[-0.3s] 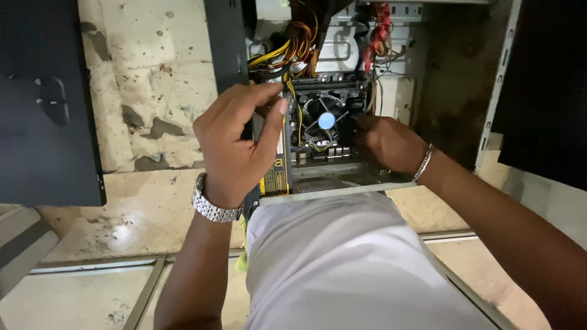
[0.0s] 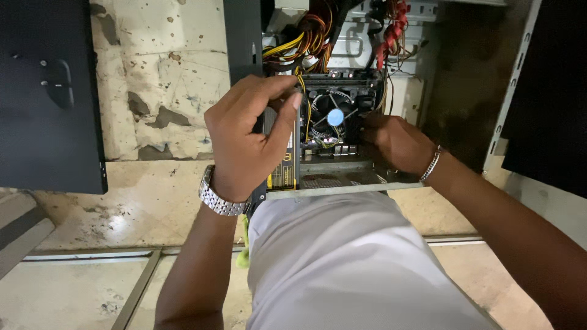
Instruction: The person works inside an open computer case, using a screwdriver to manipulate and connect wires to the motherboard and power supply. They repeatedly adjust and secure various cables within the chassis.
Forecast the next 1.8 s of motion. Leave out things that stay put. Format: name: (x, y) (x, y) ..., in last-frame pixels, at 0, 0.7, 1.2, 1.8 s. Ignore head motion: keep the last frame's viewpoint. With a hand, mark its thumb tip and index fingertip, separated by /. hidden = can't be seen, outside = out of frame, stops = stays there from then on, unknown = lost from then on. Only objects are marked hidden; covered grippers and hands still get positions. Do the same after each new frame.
thin black cable with connector: (392, 97) (393, 97) (392, 97) (413, 95)
left hand: (295, 91)/(296, 72) (336, 153)/(342, 153) (366, 134)/(353, 145) (380, 142)/(355, 141)
right hand: (375, 129)/(367, 143) (375, 125)/(383, 142) (357, 129)/(372, 145) (387, 143)/(383, 145)

